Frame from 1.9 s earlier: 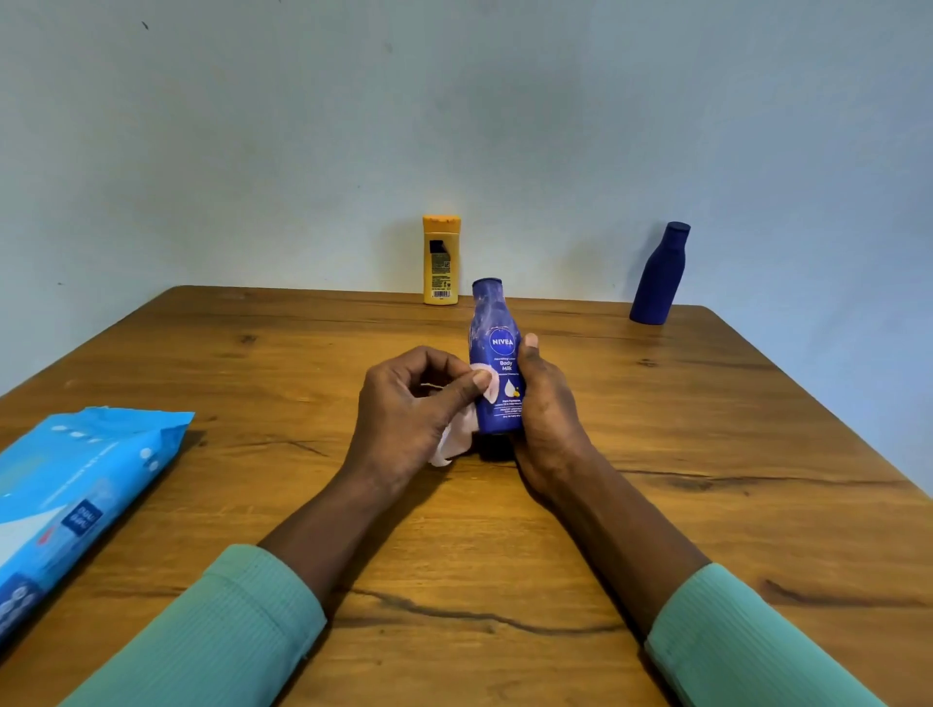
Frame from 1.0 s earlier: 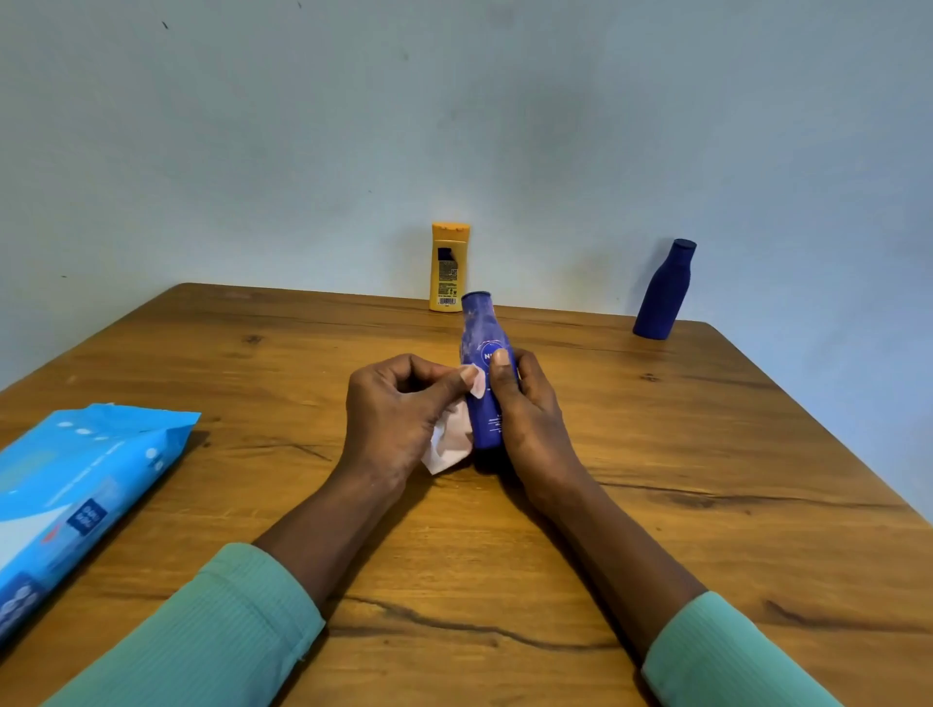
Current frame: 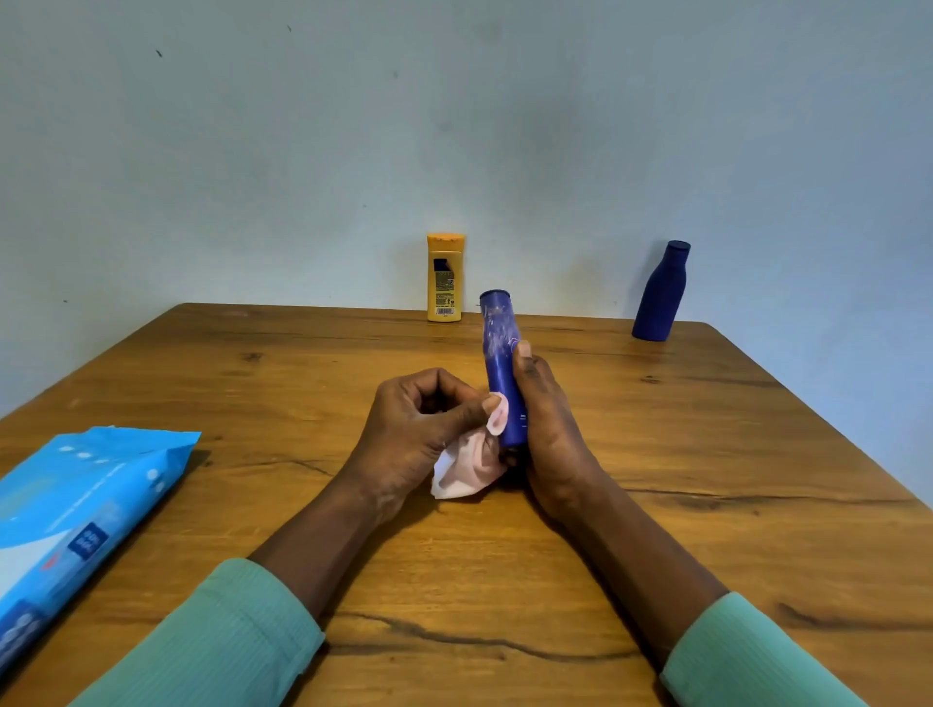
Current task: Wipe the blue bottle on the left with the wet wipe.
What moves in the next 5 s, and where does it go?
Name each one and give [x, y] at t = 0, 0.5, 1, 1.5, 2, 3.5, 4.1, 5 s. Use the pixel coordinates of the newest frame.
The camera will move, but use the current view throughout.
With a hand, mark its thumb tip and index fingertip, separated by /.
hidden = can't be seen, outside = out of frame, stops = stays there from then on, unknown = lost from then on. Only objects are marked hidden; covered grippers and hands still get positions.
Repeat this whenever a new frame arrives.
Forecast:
blue Nivea lotion bottle: [503, 370] [514, 374] [500, 385] [501, 391] [492, 400] [455, 393] [472, 389] [461, 403]
pinkish-white wet wipe: [469, 458] [483, 472] [469, 471] [466, 440] [452, 426] [417, 399] [446, 405] [473, 410]
left hand: [495, 404]/[480, 408] [518, 428]/[495, 433] [514, 422]/[483, 424] [479, 386]/[467, 383] [469, 386]/[460, 380] [424, 340]/[416, 325] [434, 363]/[434, 332] [474, 386]/[477, 367]
right hand: [515, 347]/[485, 364] [521, 343]/[485, 356] [531, 352]/[489, 370] [518, 359]/[491, 370] [463, 414]/[475, 359] [454, 430]/[463, 361] [476, 421]/[482, 359] [464, 434]/[474, 398]

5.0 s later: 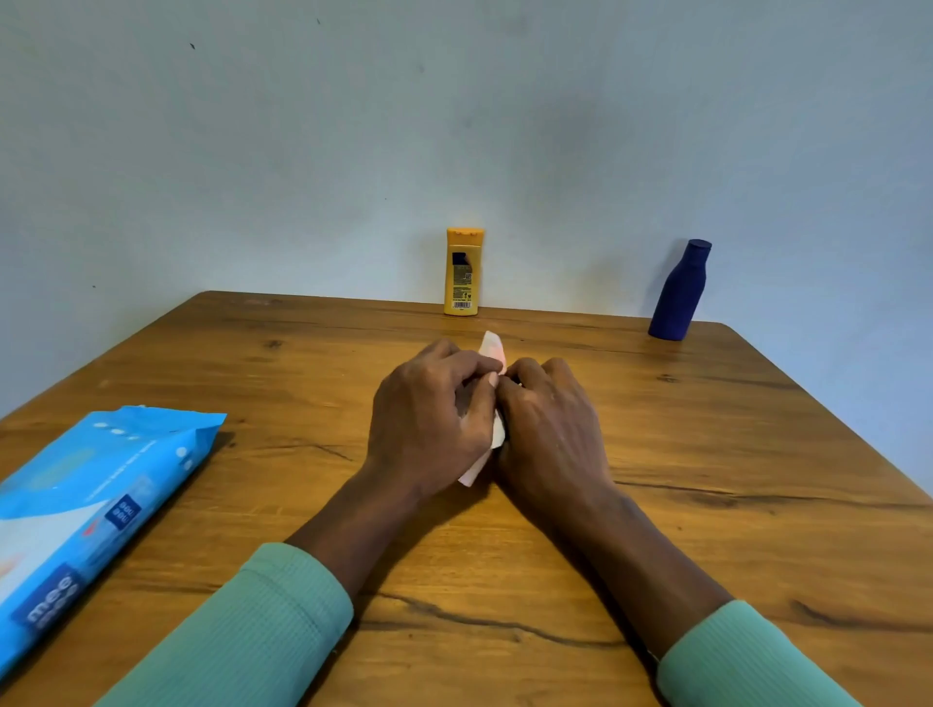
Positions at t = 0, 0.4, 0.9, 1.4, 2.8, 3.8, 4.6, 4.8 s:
blue Nivea lotion bottle: [480, 395] [475, 400] [496, 416] [486, 395] [492, 404] [493, 389] [478, 374] [488, 367]
pinkish-white wet wipe: [493, 401] [442, 407] [464, 442] [451, 412] [465, 371] [459, 357] [408, 342] [428, 362]
left hand: [494, 378]/[497, 360] [418, 351]/[417, 345] [490, 366]/[465, 395] [451, 336]/[438, 352] [440, 355]/[459, 349] [441, 355]/[454, 342] [399, 330]/[398, 317] [411, 322]/[425, 316]
right hand: [482, 425]/[493, 390] [486, 433]/[494, 371] [484, 434]/[496, 379] [492, 431]/[495, 369] [494, 432]/[498, 369] [496, 422]/[502, 368] [460, 395]/[494, 338] [473, 383]/[484, 346]

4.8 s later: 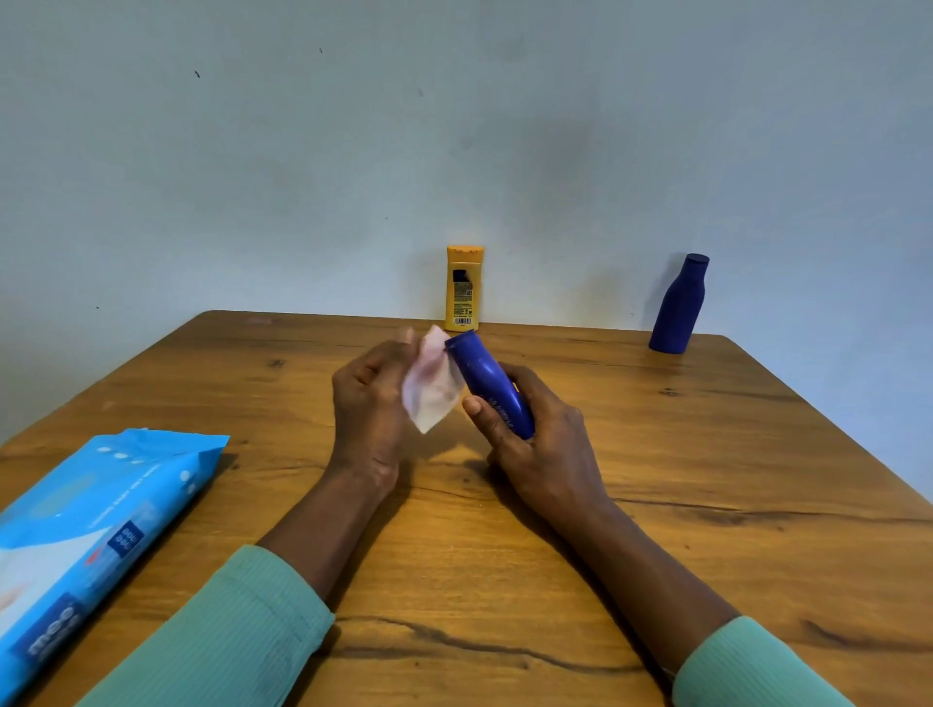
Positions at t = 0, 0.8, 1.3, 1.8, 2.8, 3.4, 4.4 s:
blue Nivea lotion bottle: [490, 385] [496, 421] [577, 392] [558, 393] [561, 393] [554, 399] [548, 398]
pinkish-white wet wipe: [430, 380] [462, 376] [557, 400] [562, 395] [554, 396] [523, 414] [512, 435]
left hand: [413, 340]/[426, 335] [475, 352]/[461, 347] [551, 435]/[563, 414] [559, 436]/[567, 422] [554, 442]/[566, 434] [540, 428]/[533, 409] [515, 400]/[516, 411]
right hand: [475, 401]/[485, 364] [509, 370]/[470, 410] [578, 365]/[538, 380] [549, 381]/[523, 399] [554, 385]/[542, 392] [560, 382]/[573, 373] [555, 379]/[538, 384]

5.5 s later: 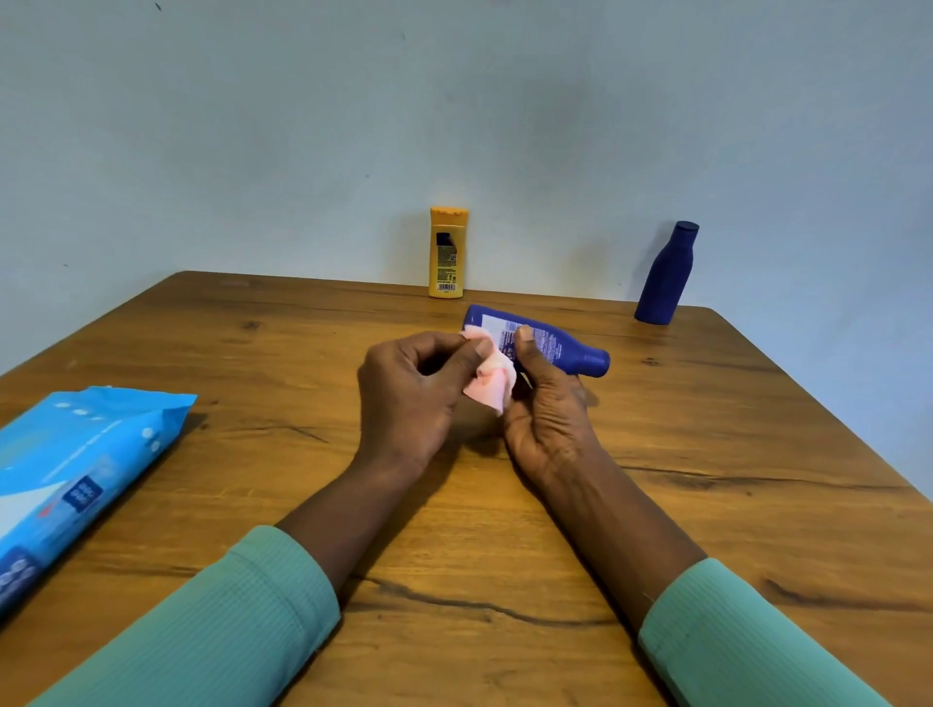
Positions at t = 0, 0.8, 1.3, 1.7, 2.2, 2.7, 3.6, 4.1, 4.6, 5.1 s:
blue Nivea lotion bottle: [536, 343] [529, 347] [515, 349] [479, 359] [495, 334] [483, 340] [477, 347] [494, 364] [490, 376] [478, 358]
pinkish-white wet wipe: [490, 373] [460, 362] [442, 365] [458, 355] [454, 365] [467, 303] [455, 329] [470, 345] [446, 335] [386, 363]
left hand: [474, 341]/[469, 333] [459, 346]/[451, 334] [442, 333]/[443, 343] [453, 331]/[441, 316] [443, 331]/[445, 313] [453, 328]/[449, 296] [458, 315]/[462, 296] [474, 329]/[487, 319] [445, 323]/[449, 310] [375, 367]/[383, 338]
right hand: [512, 335]/[513, 340] [504, 343]/[519, 339] [494, 346]/[511, 331] [491, 345]/[486, 310] [475, 364]/[490, 305] [468, 375]/[471, 309] [452, 382]/[459, 312] [442, 400]/[452, 360] [445, 366]/[465, 345] [478, 350]/[498, 313]

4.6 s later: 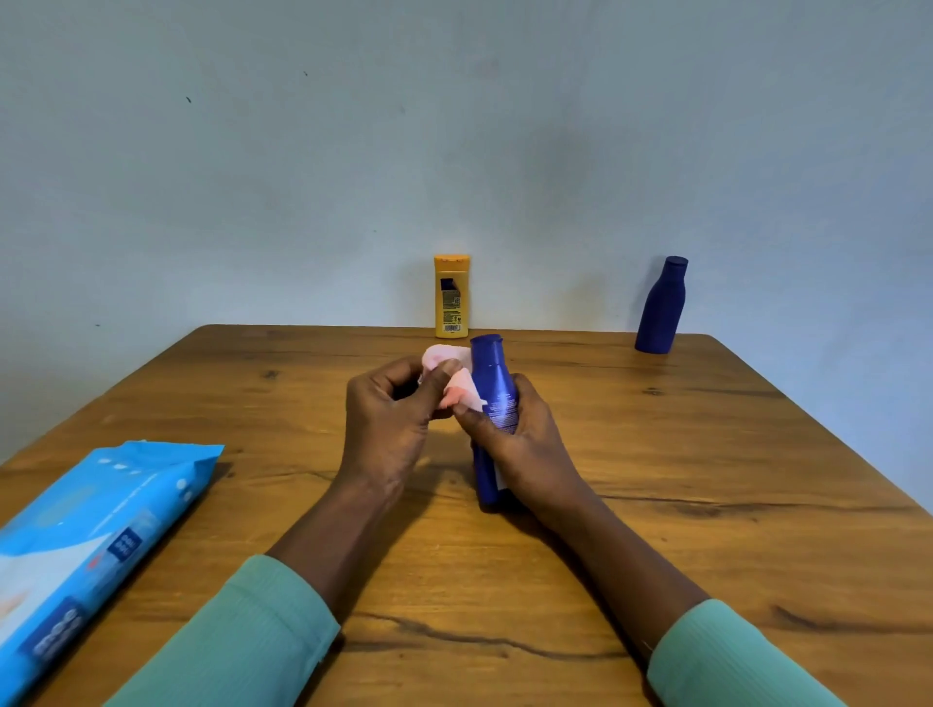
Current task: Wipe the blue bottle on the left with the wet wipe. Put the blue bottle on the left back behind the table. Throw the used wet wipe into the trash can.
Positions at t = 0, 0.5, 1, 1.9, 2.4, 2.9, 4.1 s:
blue Nivea lotion bottle: [496, 415] [484, 398] [350, 302] [309, 288] [309, 288] [309, 288] hidden
pinkish-white wet wipe: [453, 379] [398, 407] [318, 414] [325, 409] [103, 264] outside [110, 575]
left hand: [452, 368]/[455, 355] [388, 412]/[395, 384] [316, 399]/[309, 400] [322, 398]/[320, 396] [78, 276]/[87, 260] outside [78, 589]/[105, 570]
right hand: [453, 409]/[472, 387] [483, 392]/[500, 355] [340, 308]/[362, 272] [322, 331]/[348, 302] [250, 291]/[273, 240] outside [53, 649]/[109, 629]

